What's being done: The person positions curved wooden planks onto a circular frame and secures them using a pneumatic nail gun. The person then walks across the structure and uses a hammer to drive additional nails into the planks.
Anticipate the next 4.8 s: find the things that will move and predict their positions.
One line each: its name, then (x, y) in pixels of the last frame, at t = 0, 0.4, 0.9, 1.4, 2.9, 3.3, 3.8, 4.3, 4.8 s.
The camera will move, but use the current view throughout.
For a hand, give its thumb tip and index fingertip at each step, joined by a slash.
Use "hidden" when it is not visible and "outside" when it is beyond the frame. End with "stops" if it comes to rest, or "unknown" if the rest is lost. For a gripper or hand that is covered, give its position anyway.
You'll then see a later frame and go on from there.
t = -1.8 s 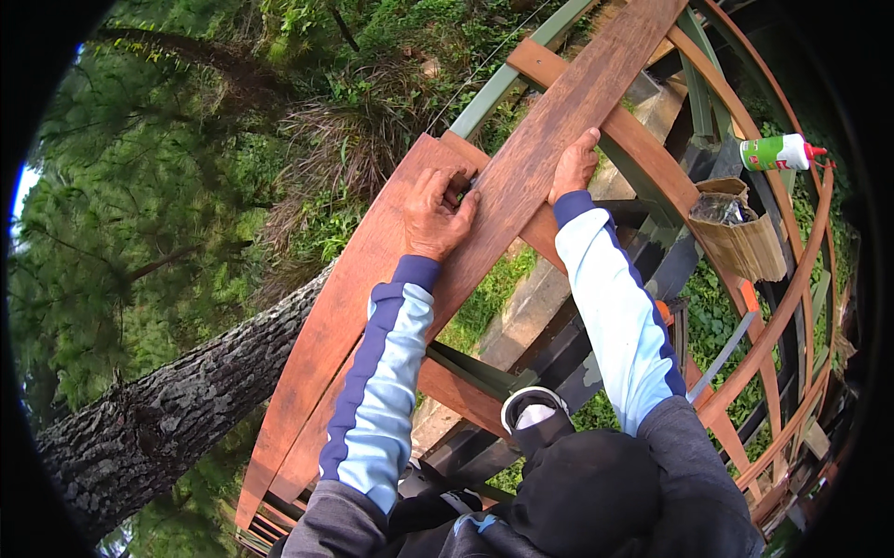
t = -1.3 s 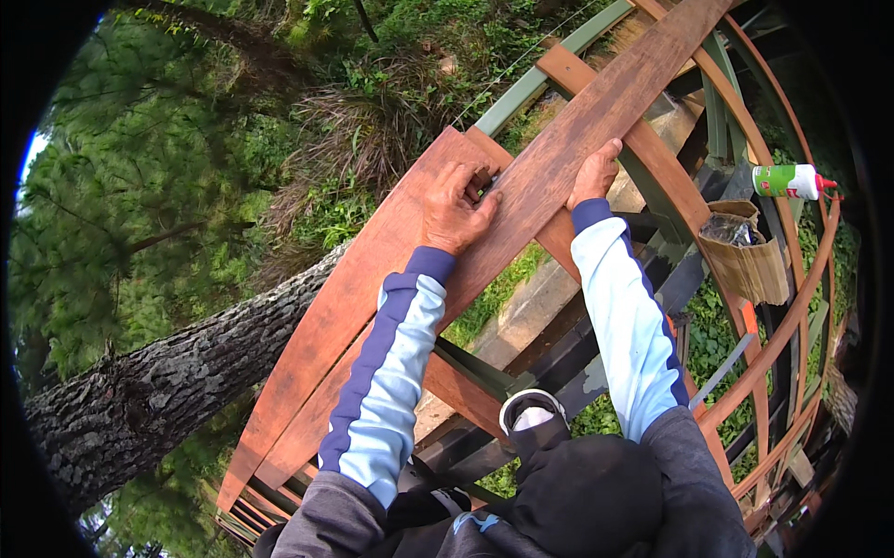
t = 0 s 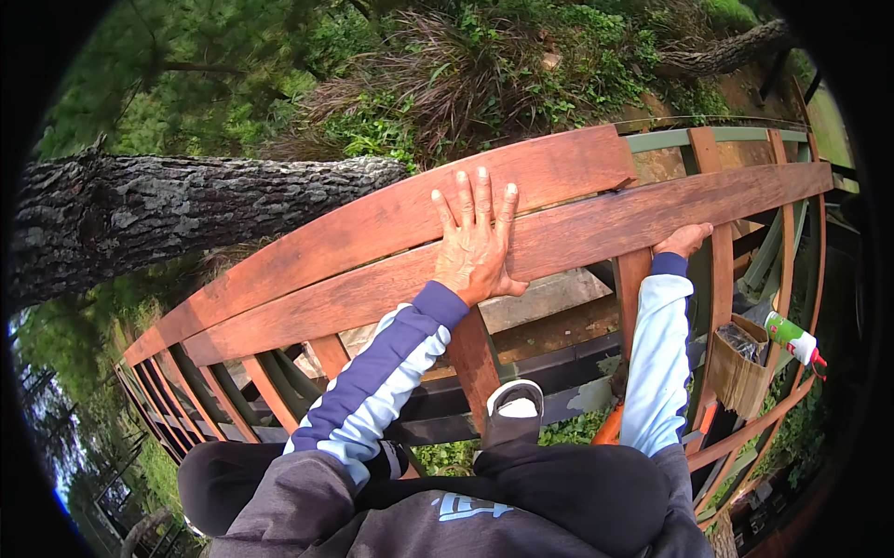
long reddish-brown wooden plank: (538, 244) (526, 242) (478, 253) (478, 253) (478, 253) (478, 253) (478, 259) (484, 256) (501, 238)
right hand: (713, 225)/(694, 205) (713, 218)/(700, 210) (604, 383)/(599, 365) (515, 436)/(526, 441) (556, 368)/(564, 383) (543, 260)/(556, 221) (498, 258)/(504, 222) (516, 251)/(522, 215) (600, 193)/(606, 173)

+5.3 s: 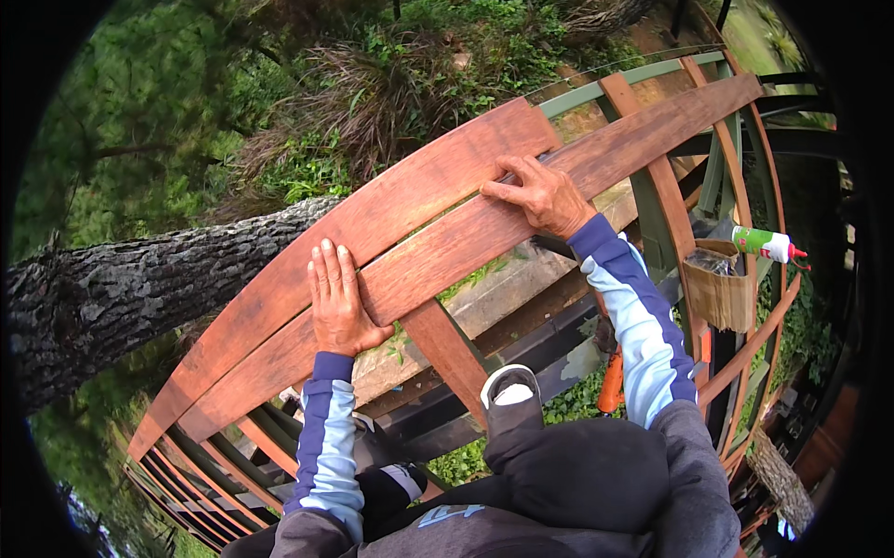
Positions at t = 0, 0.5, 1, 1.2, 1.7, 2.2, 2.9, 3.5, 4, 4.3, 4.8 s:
long reddish-brown wooden plank: (450, 248) (450, 248) (450, 248) (450, 248) (450, 248) (450, 248) (416, 271) (398, 280) hidden hidden hidden
thin wooden spacer strip: hidden hidden hidden (563, 133) (459, 148) (477, 140) (465, 147) (465, 147) (465, 147) (465, 147) hidden
left hand: (383, 318)/(342, 247) (386, 318)/(341, 247) (383, 318)/(341, 247) (383, 318)/(341, 247) (388, 320)/(343, 245) (399, 315)/(348, 244) (395, 311)/(349, 243) (394, 315)/(347, 243) (380, 326)/(350, 237) (368, 327)/(343, 234) (283, 355)/(262, 301)
right hand: (513, 192)/(487, 185) (514, 186)/(498, 174) (533, 157)/(520, 146) (568, 112)/(566, 105) (484, 125)/(486, 121) (505, 122)/(505, 112) (502, 243)/(446, 221) (494, 260)/(455, 222) (479, 273)/(466, 225) (464, 265)/(456, 221) (508, 511)/(512, 504)

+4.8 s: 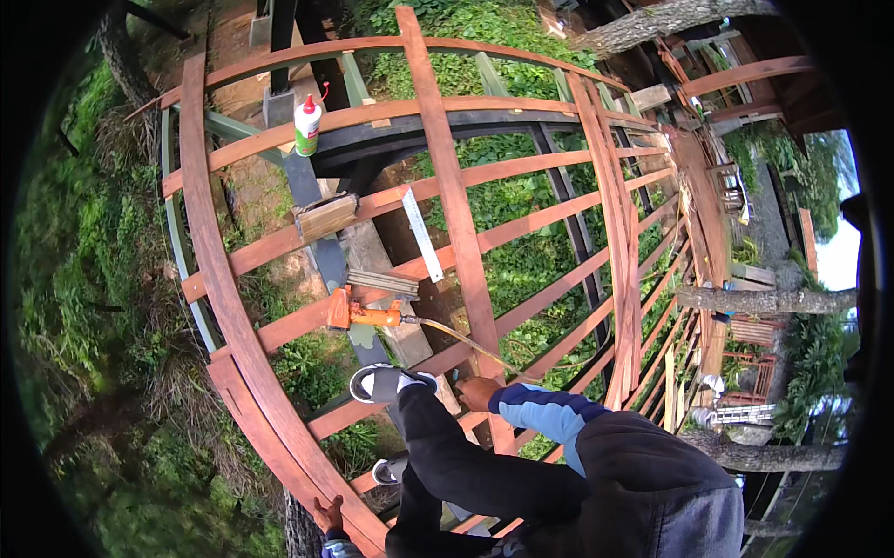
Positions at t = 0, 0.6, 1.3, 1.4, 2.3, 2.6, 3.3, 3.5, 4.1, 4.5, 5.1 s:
right hand: (461, 400)/(461, 393) (510, 450)/(508, 448) (548, 424)/(542, 422) (548, 430)/(542, 429) (549, 503)/(539, 507) (548, 519)/(540, 525) (553, 510)/(548, 514) (554, 488)/(546, 489) (575, 468)/(567, 472) (653, 488)/(647, 491) (699, 316)/(694, 315)

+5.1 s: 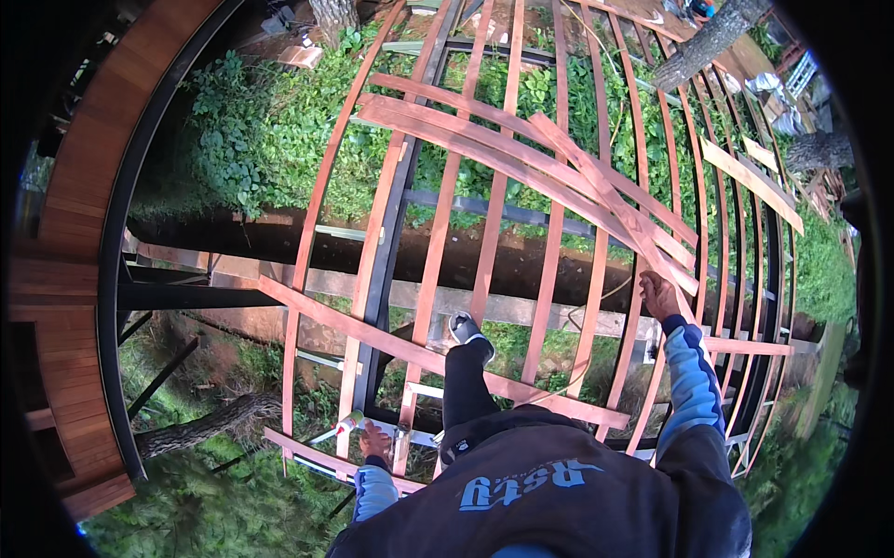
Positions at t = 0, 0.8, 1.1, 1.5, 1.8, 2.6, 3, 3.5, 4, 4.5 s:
left hand: (362, 417)/(380, 428) (194, 9)/(183, 29) (172, 28)/(156, 41) (304, 97)/(296, 110) (353, 160)/(343, 180) (407, 55)/(402, 68) (418, 46)/(410, 59) (414, 20)/(413, 31) (432, 3)/(429, 11) outside
right hand: (646, 286)/(642, 285) (575, 305)/(569, 313) (586, 247)/(578, 255) (582, 274)/(574, 284) (558, 240)/(548, 249) (600, 74)/(596, 81) (575, 41)/(573, 46) (562, 16)/(562, 21) (611, 85)/(614, 93) outside

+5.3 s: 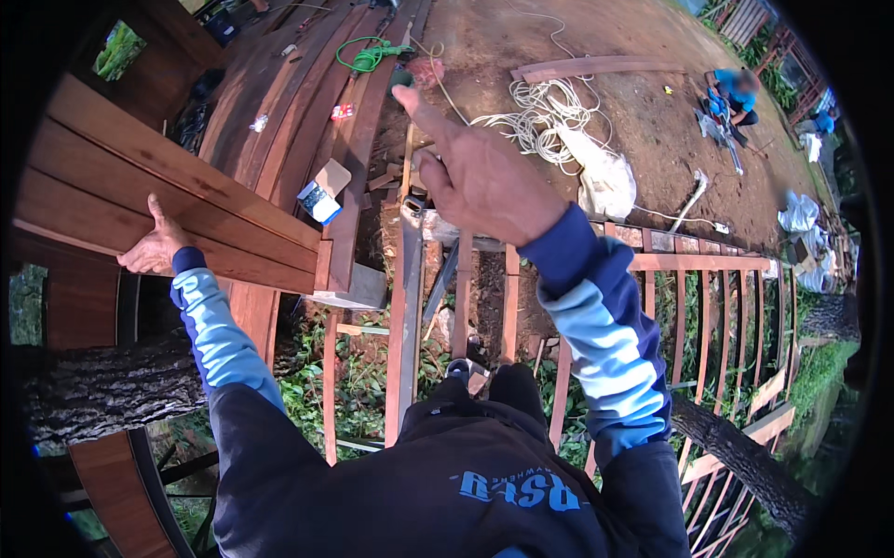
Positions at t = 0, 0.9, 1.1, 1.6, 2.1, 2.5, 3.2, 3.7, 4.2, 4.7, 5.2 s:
metal F-clamp with red handle: hidden hidden hidden (305, 31) (305, 31) (305, 31) (305, 31) (303, 42) (294, 35) (274, 25) (352, 20)
left hand: (159, 194)/(122, 259) (142, 270)/(133, 340) (169, 305)/(186, 356) (437, 150)/(427, 159) (448, 85)/(437, 89) (358, 24)/(347, 29) (338, 40)/(322, 48) (341, 39)/(325, 48) (341, 39)/(326, 48) (332, 26)/(323, 37) (445, 55)/(449, 62)
right hand: (447, 182)/(433, 115) (501, 37)/(489, 12) outside (616, 208)/(616, 211) (558, 69)/(556, 69) (445, 6)/(442, 6) (323, 16)/(320, 16) (313, 37)/(309, 37) (302, 31)/(301, 28) (287, 13)/(290, 13) outside

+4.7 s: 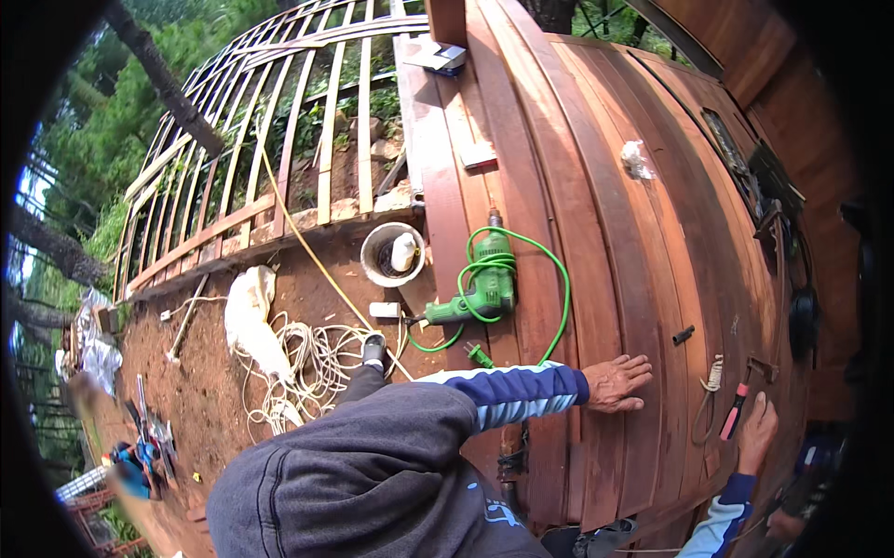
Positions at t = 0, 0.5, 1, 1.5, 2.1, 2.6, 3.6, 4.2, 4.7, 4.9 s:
metal F-clamp with red handle: (768, 342) (506, 246) (344, 204) (344, 189) (342, 145) (351, 105) (357, 16) outside outside outside
left hand: (639, 406)/(647, 375) (353, 337)/(354, 336) (267, 308)/(275, 322) (272, 328)/(279, 344) (252, 242)/(258, 252) (258, 203)/(262, 213) (263, 101)/(266, 109) (269, 64)/(271, 70) (292, 30)/(293, 37) (293, 41)/(294, 48)
right hand: (763, 391)/(757, 410) (530, 338)/(533, 380) (341, 261)/(351, 291) (347, 220)/(354, 234) (342, 172)/(346, 184) (345, 126)/(346, 137) (353, 24)/(356, 29) (348, 5)/(350, 10) outside outside

